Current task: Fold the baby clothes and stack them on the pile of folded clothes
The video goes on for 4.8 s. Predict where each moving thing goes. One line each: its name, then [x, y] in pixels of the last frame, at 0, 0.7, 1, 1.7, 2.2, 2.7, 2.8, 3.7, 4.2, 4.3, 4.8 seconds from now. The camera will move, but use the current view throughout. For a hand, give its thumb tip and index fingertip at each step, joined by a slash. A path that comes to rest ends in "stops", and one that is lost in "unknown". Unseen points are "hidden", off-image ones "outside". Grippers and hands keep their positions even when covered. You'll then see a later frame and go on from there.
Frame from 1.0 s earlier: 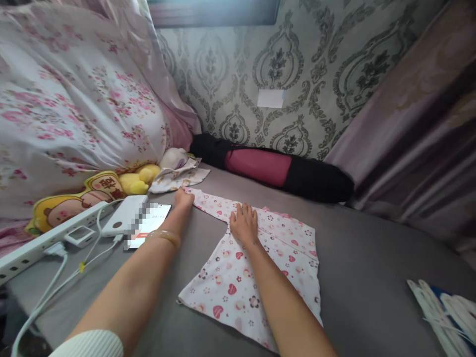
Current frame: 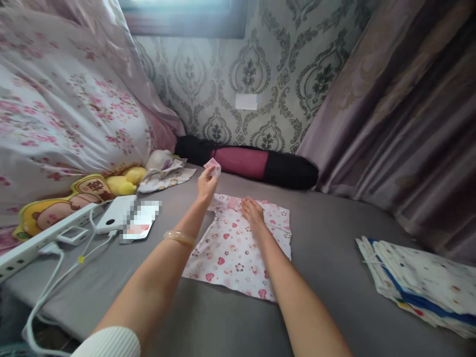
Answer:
right hand: [247, 199]/[245, 197] [267, 203]/[263, 208] [261, 209]/[263, 205] [277, 216]/[277, 208] [275, 214]/[274, 203] [252, 213]/[252, 203] unknown

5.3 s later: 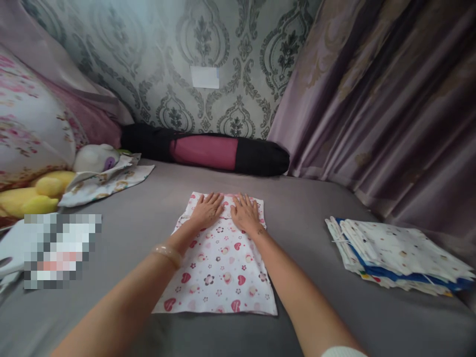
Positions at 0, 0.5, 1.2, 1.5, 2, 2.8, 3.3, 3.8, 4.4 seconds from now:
white baby shirt with pink heart print: [222, 253] [222, 252] [221, 251] [222, 252] [221, 249] [215, 251] [212, 255] [212, 256] [217, 251]
left hand: [223, 206]/[224, 196] [219, 211]/[220, 201] [219, 208]/[216, 198] [214, 205]/[209, 196] [213, 204]/[206, 195] [276, 325]/[266, 315] [267, 290]/[263, 297] [249, 316]/[245, 294] [166, 297]/[182, 284]
right hand: [233, 206]/[234, 196] [222, 211]/[222, 200] unknown

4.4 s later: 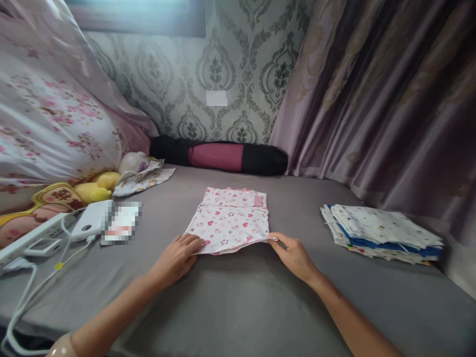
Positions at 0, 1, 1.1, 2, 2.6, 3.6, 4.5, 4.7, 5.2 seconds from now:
white baby shirt with pink heart print: [230, 222] [232, 238] [230, 226] [232, 214] stops
left hand: [195, 253]/[205, 247] [176, 252]/[182, 251] [182, 236]/[186, 234] [197, 198]/[200, 199] [200, 196]/[203, 197] [233, 209]/[233, 201] [234, 210]/[234, 201] [233, 208]/[232, 200] [224, 207]/[220, 198]
right hand: [270, 240]/[264, 238] [281, 262]/[270, 260] [278, 248]/[270, 246] unknown

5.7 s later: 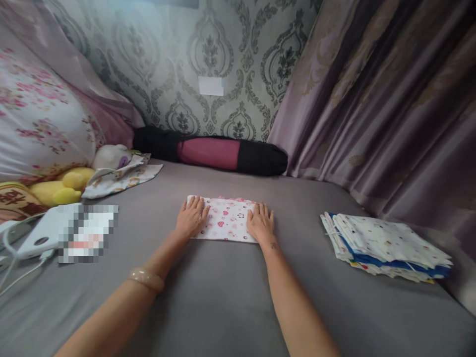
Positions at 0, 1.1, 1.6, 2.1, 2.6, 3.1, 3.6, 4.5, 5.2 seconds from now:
left hand: [208, 209]/[204, 200] [199, 217]/[198, 207] [203, 222]/[205, 210] [199, 218]/[201, 209] [188, 212]/[192, 204] [176, 214]/[180, 202] [174, 212]/[179, 202] [182, 209]/[187, 201] [203, 223]/[206, 209]
right hand: [250, 211]/[256, 204] [245, 214]/[250, 203] [224, 213]/[228, 201] [220, 213]/[225, 202] [205, 211]/[212, 200] [198, 211]/[204, 199] [195, 212]/[201, 200] [196, 202]/[197, 195] [210, 212]/[213, 201]

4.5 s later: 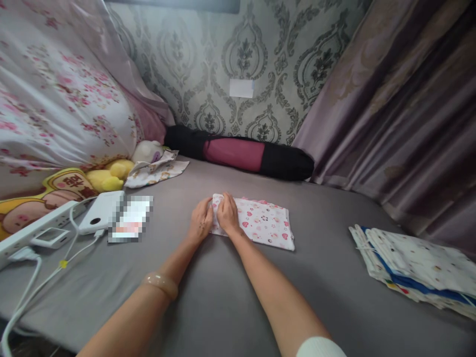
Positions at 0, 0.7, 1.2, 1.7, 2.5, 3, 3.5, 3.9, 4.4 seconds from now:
left hand: [212, 207]/[215, 199] [229, 222]/[232, 209] [232, 225]/[234, 211] [232, 227]/[235, 211] [236, 217]/[234, 207] [239, 215]/[240, 205] [230, 203]/[232, 201] [231, 204]/[232, 202] [229, 196]/[230, 196]
right hand: [223, 201]/[223, 194] [235, 213]/[238, 202] [256, 218]/[259, 207] [257, 219]/[260, 208] [268, 216]/[273, 207] [264, 215]/[265, 205] [279, 211]/[278, 209] [280, 213]/[278, 209] [290, 209]/[287, 205]

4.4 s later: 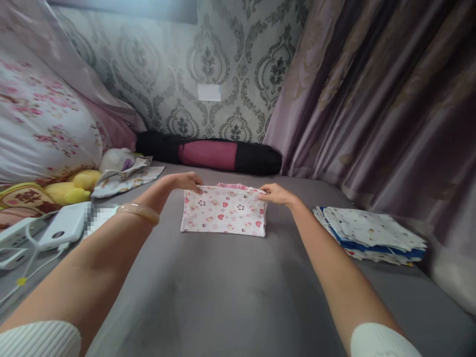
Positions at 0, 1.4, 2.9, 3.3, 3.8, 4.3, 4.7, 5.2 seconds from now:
left hand: [201, 192]/[204, 193] [186, 227]/[205, 218] [231, 210]/[234, 202] [231, 210]/[234, 202] [223, 210]/[222, 202] [217, 206]/[215, 203] [214, 206]/[212, 201] [218, 215]/[217, 207]
right hand: [259, 198]/[256, 195] [273, 233]/[255, 228] [236, 212]/[234, 201] [236, 212]/[233, 202] [240, 211]/[241, 202] [250, 209]/[252, 202] [253, 209]/[256, 203] [246, 214]/[249, 205]

